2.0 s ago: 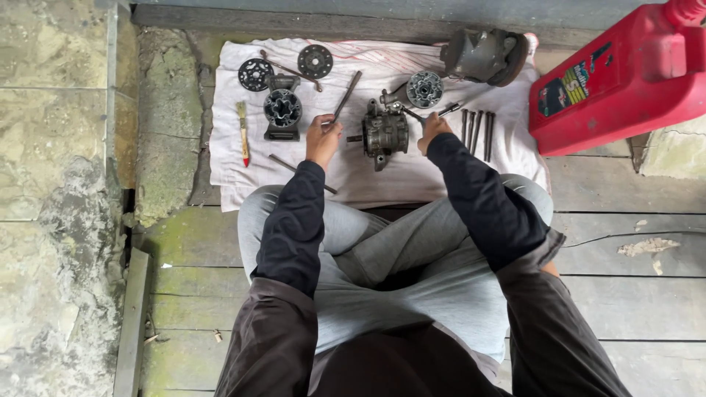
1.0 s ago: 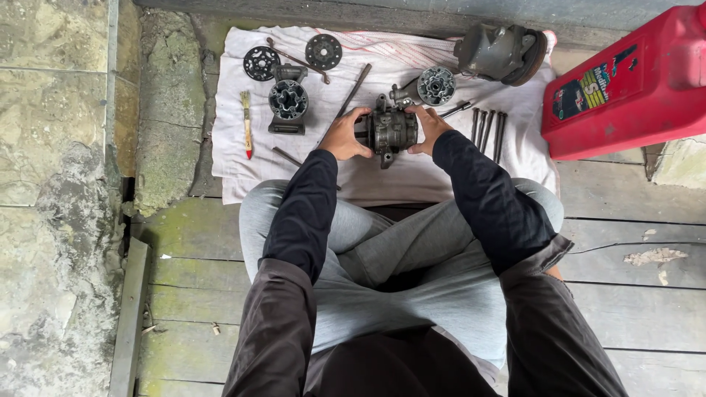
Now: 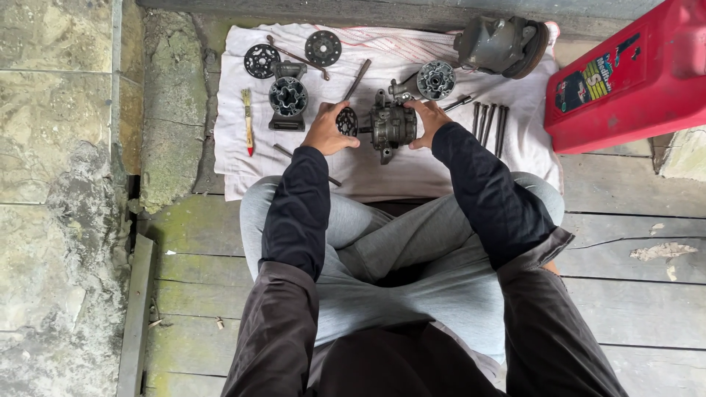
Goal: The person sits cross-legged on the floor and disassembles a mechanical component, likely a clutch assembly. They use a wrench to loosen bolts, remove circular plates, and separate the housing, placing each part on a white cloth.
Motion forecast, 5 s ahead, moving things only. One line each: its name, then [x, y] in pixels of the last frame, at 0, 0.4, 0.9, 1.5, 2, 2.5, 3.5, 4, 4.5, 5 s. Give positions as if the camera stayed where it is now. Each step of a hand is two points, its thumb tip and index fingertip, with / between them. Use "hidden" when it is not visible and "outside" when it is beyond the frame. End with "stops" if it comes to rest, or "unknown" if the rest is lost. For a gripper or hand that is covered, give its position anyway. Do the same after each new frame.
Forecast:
thin round gasket with cutouts: [346, 122] [349, 108] [364, 110] [367, 102] [370, 97] stops
left hand: [357, 145]/[347, 103] [362, 129]/[337, 72] [378, 135]/[349, 73] [344, 104]/[341, 91] [345, 101]/[345, 92] [349, 103]/[342, 88] [352, 100]/[349, 95] [352, 104]/[345, 91] [353, 103]/[346, 89] [347, 98]/[346, 93]
right hand: [408, 149]/[405, 105] [398, 115]/[397, 105] [386, 118]/[383, 114] [388, 106]/[389, 100] [393, 100]/[394, 93] [394, 105]/[389, 89] [394, 100]/[397, 94] [393, 103]/[403, 84] [392, 104]/[400, 82] [393, 102]/[396, 95]

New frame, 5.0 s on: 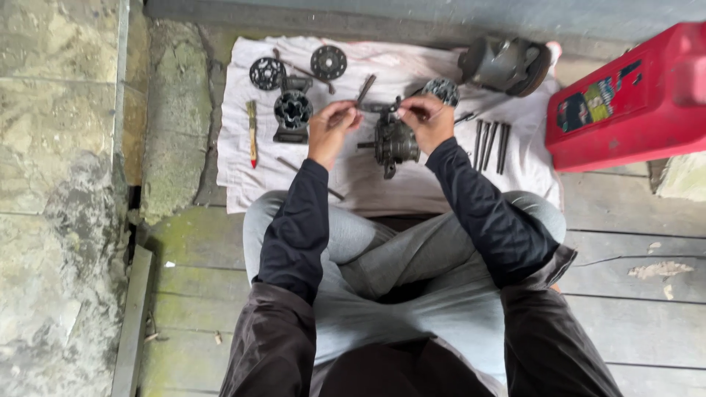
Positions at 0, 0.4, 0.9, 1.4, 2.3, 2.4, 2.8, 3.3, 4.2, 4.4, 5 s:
thin round gasket with cutouts: [377, 107] [376, 101] [380, 109] [382, 106] [431, 54] [427, 51] [412, 73] stops
left hand: [354, 107]/[354, 102] [360, 105]/[348, 95] [362, 110]/[356, 102] [362, 111]/[359, 104] [346, 102]/[348, 93] [346, 101]/[348, 93] [344, 99]/[347, 90] [344, 98]/[344, 87] [385, 169]/[378, 131] stops
right hand: [399, 112]/[403, 105] [407, 109]/[408, 92] [403, 110]/[405, 99] [405, 108]/[408, 96] [453, 65]/[455, 58] [449, 60]/[448, 51] [431, 67]/[429, 62] [438, 64]/[431, 59] [418, 162]/[414, 132] stops

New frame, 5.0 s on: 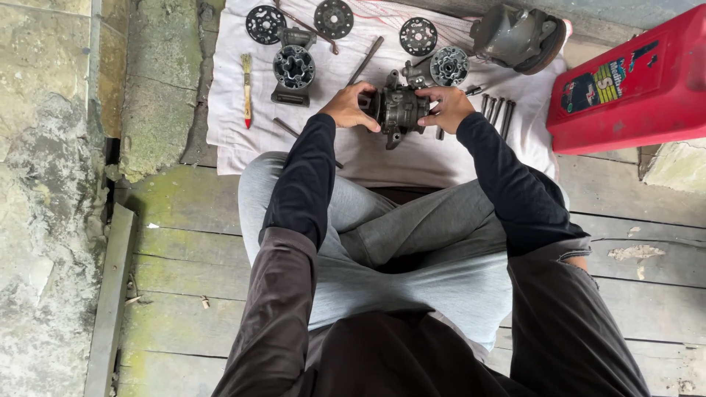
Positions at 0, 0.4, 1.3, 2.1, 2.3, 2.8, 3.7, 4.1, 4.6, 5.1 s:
round metal valve plate with small holes: [378, 106] [365, 105] [381, 82] [383, 83] [383, 87] [388, 77] [394, 69] [392, 65] stops
left hand: [378, 131]/[372, 92] [373, 128]/[365, 94] [389, 109]/[373, 37] [360, 68]/[365, 89] [364, 80]/[360, 83] [365, 71]/[362, 66] [369, 74]/[363, 67] [373, 70]/[365, 55] [375, 81]/[364, 53] [377, 86]/[364, 55]
right hand: [418, 125]/[417, 92] [419, 124]/[416, 92] [407, 95]/[405, 85] [405, 87]/[403, 84] [404, 87]/[401, 82] [407, 86]/[413, 69] [418, 74]/[418, 62] [416, 71]/[421, 66] [409, 80]/[428, 55] [408, 81]/[421, 61]

